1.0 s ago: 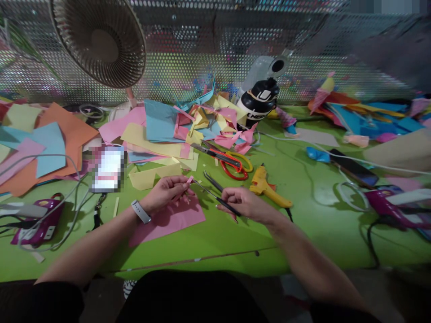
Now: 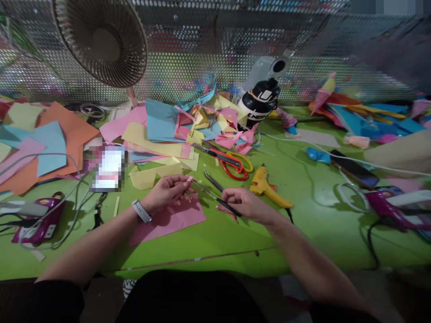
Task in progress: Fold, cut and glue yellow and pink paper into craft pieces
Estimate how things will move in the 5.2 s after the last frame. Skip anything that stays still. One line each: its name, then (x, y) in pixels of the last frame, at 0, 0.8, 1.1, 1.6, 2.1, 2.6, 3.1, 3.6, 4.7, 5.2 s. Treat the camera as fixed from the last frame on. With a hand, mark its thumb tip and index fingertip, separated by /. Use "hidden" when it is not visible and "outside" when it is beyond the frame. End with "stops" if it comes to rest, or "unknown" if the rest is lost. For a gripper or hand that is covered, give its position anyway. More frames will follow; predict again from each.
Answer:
left hand: (192, 184)/(195, 183) (192, 183)/(194, 182) (191, 183)/(194, 182) (192, 185)/(194, 186) (192, 181)/(194, 180) (192, 185)/(195, 184) (192, 184)/(194, 185) (190, 183)/(195, 174) (193, 185)/(195, 186) (193, 185)/(195, 186)

